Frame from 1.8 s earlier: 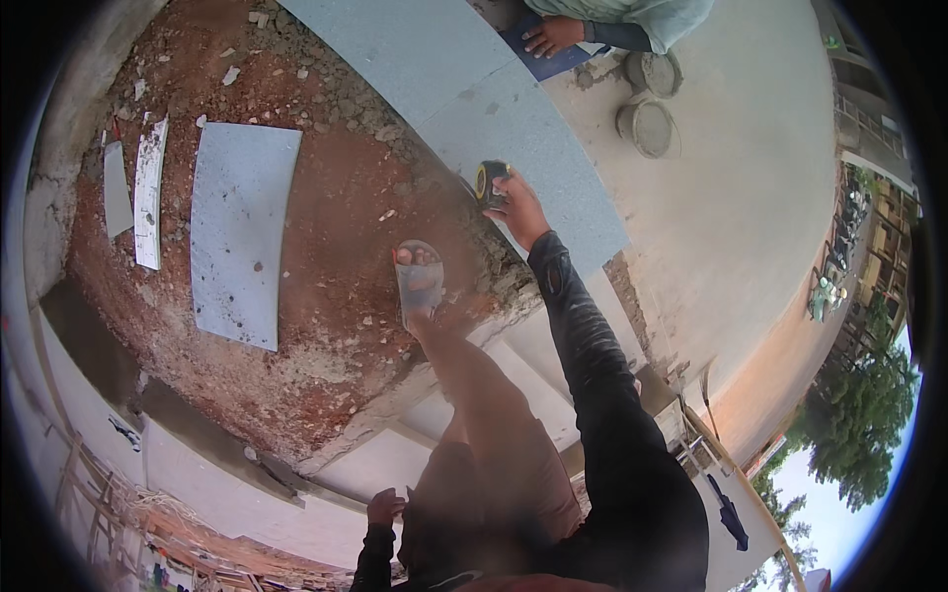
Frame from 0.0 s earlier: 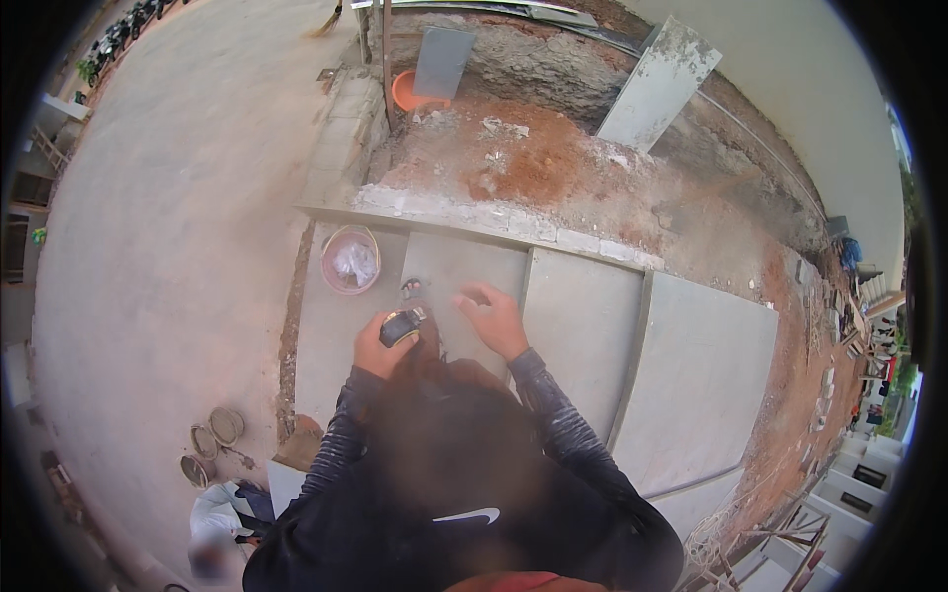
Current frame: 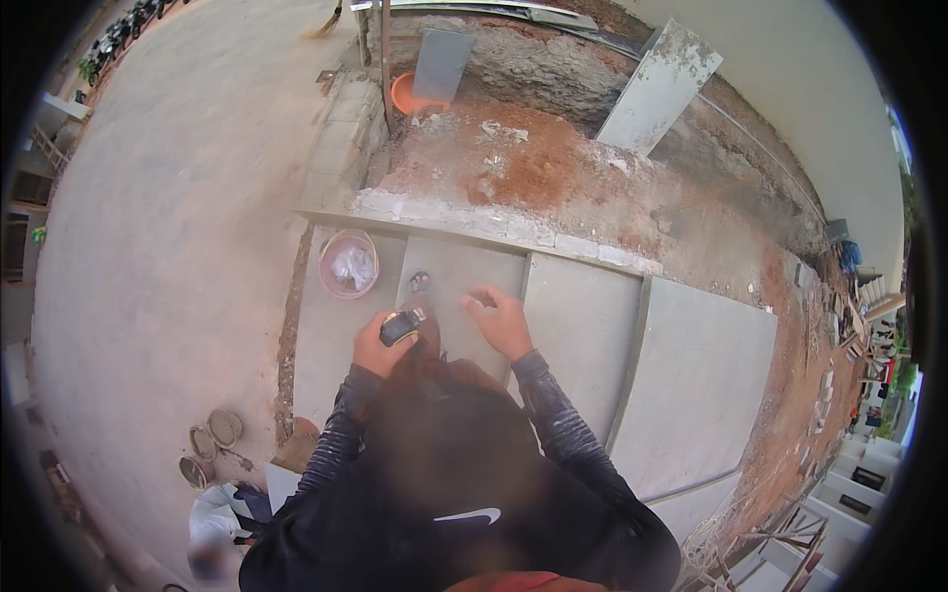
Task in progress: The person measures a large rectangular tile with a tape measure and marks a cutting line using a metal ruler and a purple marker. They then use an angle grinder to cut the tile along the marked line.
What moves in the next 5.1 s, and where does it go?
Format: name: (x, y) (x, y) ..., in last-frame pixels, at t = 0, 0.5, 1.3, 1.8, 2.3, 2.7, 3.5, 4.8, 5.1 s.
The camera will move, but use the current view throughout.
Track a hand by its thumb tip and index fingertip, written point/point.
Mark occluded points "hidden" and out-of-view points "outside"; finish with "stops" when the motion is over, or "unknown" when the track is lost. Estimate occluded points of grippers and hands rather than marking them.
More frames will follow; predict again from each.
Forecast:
black and yellow tape measure: (400, 327) (452, 166) (597, 51) (557, 42) (504, 22) (527, 12) (554, 35) (576, 75) (641, 131)
large gray-blue rectangular tile: (443, 65) (443, 65) (443, 65) (443, 65) (443, 65) (443, 65) (443, 61) (493, 15) (517, 45)
left hand: (415, 337)/(401, 316) (465, 173)/(451, 152) (592, 42)/(588, 46) (546, 34)/(541, 38) (485, 15)/(490, 19) (527, 7)/(524, 12) (556, 37)/(549, 37) (574, 69)/(575, 76) (635, 124)/(639, 138)
right hand: (466, 302)/(471, 292) (587, 322)/(589, 324) (662, 73)/(658, 76) (609, 20)/(607, 23) outside/(602, 0) outside (449, 36)/(442, 28) outside outside

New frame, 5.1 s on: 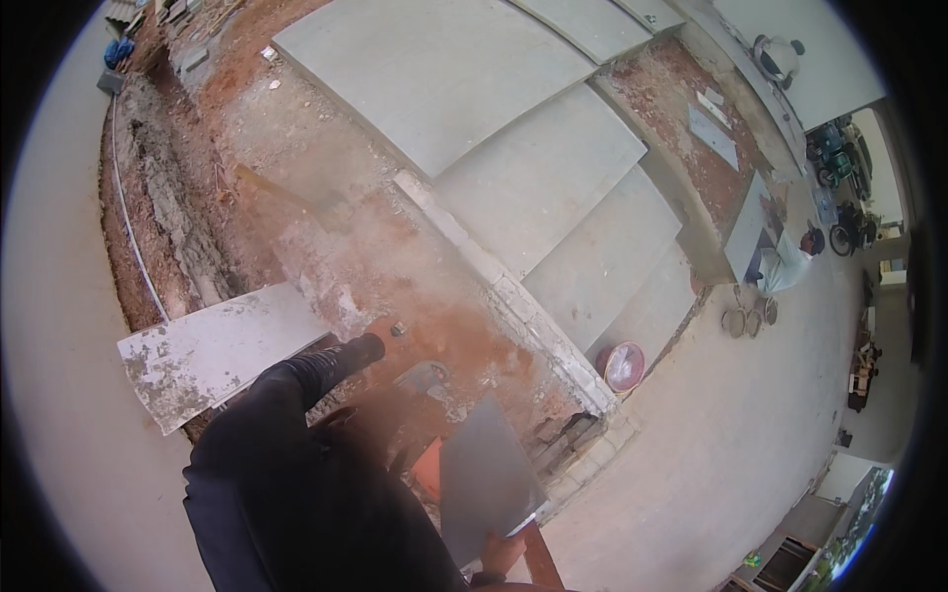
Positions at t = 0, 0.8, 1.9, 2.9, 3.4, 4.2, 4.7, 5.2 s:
black and yellow tape measure: (397, 329) (258, 352) (152, 89) (172, 33) outside outside outside hidden
large gray-blue rectangular tile: (487, 477) (487, 245) (294, 4) outside outside outside outside outside
left hand: (408, 341)/(401, 322) (267, 343)/(255, 355) (158, 83)/(156, 89) (175, 28)/(172, 35) outside outside outside outside
right hand: (492, 526)/(501, 525) (496, 230)/(513, 228) outside outside outside outside outside outside

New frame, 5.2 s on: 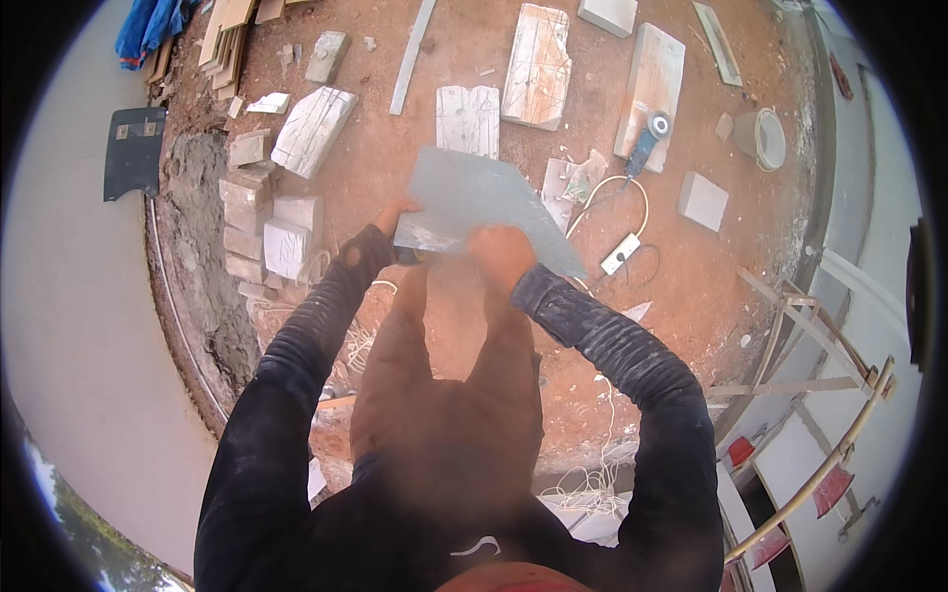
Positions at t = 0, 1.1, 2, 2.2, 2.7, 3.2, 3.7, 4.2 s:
large gray-blue rectangular tile: (481, 207) (446, 247) (456, 228) (455, 193) (466, 190) (470, 185) (477, 181) (474, 176)
left hand: (420, 203)/(432, 215) (387, 270)/(403, 277) (385, 268)/(392, 278) (391, 244)/(400, 253) (409, 248)/(424, 250) (426, 257)/(432, 262) (406, 246)/(404, 256) (401, 246)/(406, 246)
right hand: (482, 251)/(482, 249) (517, 263)/(513, 264) (509, 200)/(517, 210) (506, 174)/(516, 181) (512, 187)/(520, 194) (500, 183)/(509, 198) (516, 186)/(522, 199) (511, 194)/(525, 196)

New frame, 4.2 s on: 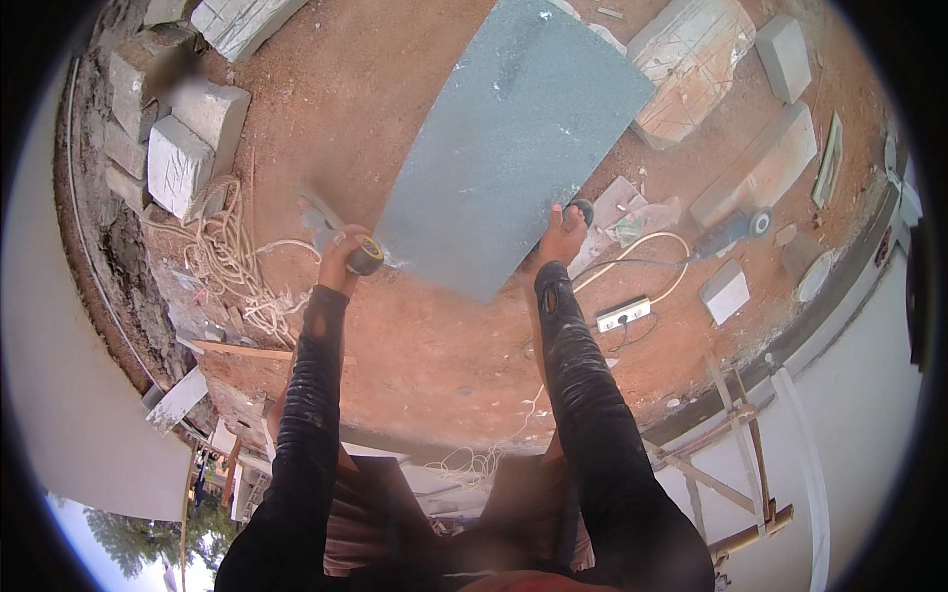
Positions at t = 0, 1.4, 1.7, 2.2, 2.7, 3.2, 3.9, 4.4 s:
black and yellow tape measure: (364, 258) (414, 556) (411, 553) (408, 545) (442, 546) (449, 547) (467, 544) (476, 522)
large gray-blue rectangular tile: (507, 141) (479, 271) stops
left hand: (354, 231)/(363, 229) (433, 576)/(417, 543) (414, 565)/(407, 544) (402, 553)/(400, 540) (435, 551)/(435, 543) (445, 552)/(442, 543) (466, 546)/(466, 542) (475, 522)/(475, 519)
right hand: (558, 203)/(572, 211) (396, 587)/(380, 576) (370, 578)/(358, 563) (404, 568)/(397, 560) (434, 547)/(428, 541) (449, 565)/(447, 561) (461, 560)/(459, 557) (432, 529)/(430, 526)

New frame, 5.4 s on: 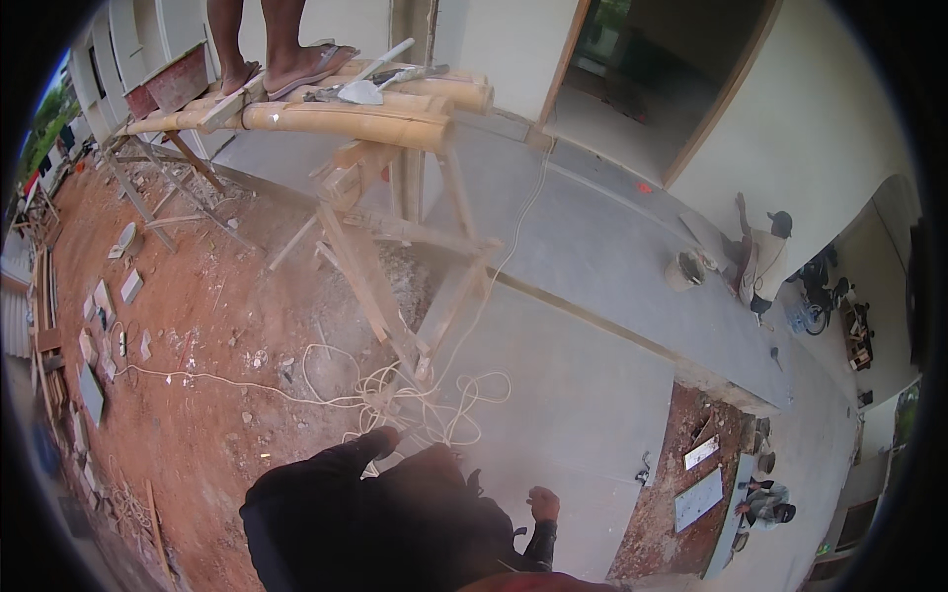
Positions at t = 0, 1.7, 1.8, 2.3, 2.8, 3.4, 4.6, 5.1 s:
black and yellow tape measure: hidden hidden hidden hidden (540, 520) hidden (173, 501) (123, 484)
purple marker with white end: hidden (445, 96) (446, 96) (507, 121) (482, 432) (257, 452) hidden (76, 358)
left hand: (394, 447)/(389, 444) (442, 361)/(438, 366) (442, 364)/(438, 369) (495, 470)/(495, 475) (526, 521)/(527, 521) (530, 527)/(536, 526) (166, 497)/(169, 497) (118, 479)/(121, 480)
right hand: (534, 492)/(533, 489) (461, 98)/(460, 97) (462, 98)/(461, 97) (537, 149)/(518, 132) (492, 404)/(472, 418) (250, 424)/(248, 429) (173, 379)/(178, 379) (69, 343)/(78, 356)

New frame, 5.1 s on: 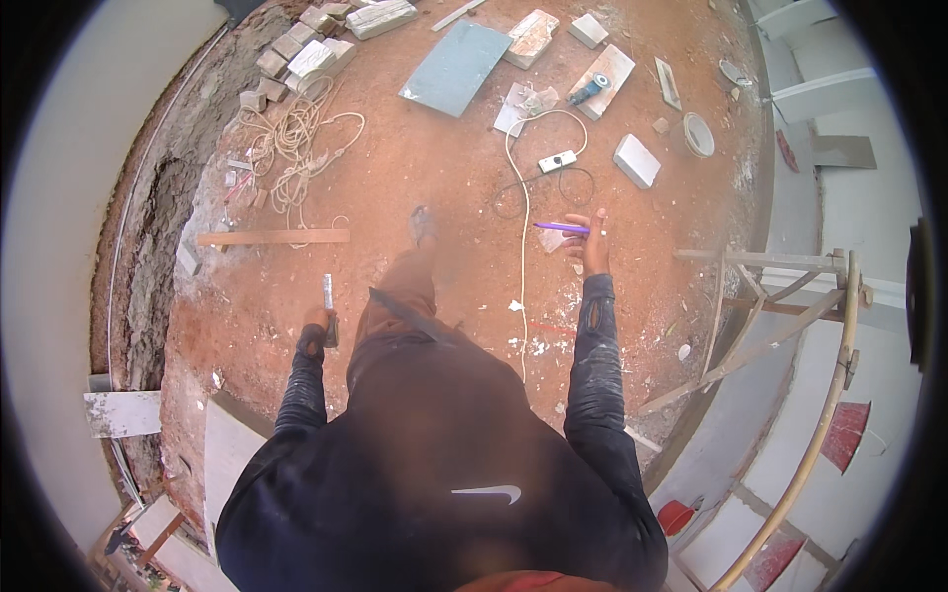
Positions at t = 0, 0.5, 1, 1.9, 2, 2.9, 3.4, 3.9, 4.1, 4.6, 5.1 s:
black and yellow tape measure: (330, 329) (435, 96) (487, 32) (430, 77) stops
purple marker with white end: (566, 228) (549, 50) (505, 3) (485, 28) (483, 28) (479, 18) (442, 45) (437, 57) stops
left hand: (332, 307)/(334, 311) (444, 81)/(441, 90) (490, 24)/(487, 33) (436, 78)/(429, 76) (434, 81)/(427, 78) (437, 81)/(438, 75) stops
right hand: (605, 212)/(570, 220) (540, 48)/(542, 53) (500, 5)/(502, 5) (477, 29)/(479, 28) (476, 30)/(479, 29) (473, 20)/(473, 18) (440, 43)/(439, 44) (436, 55)/(432, 59) (436, 55)/(432, 59) (434, 57)/(432, 58) (435, 65)/(433, 68)

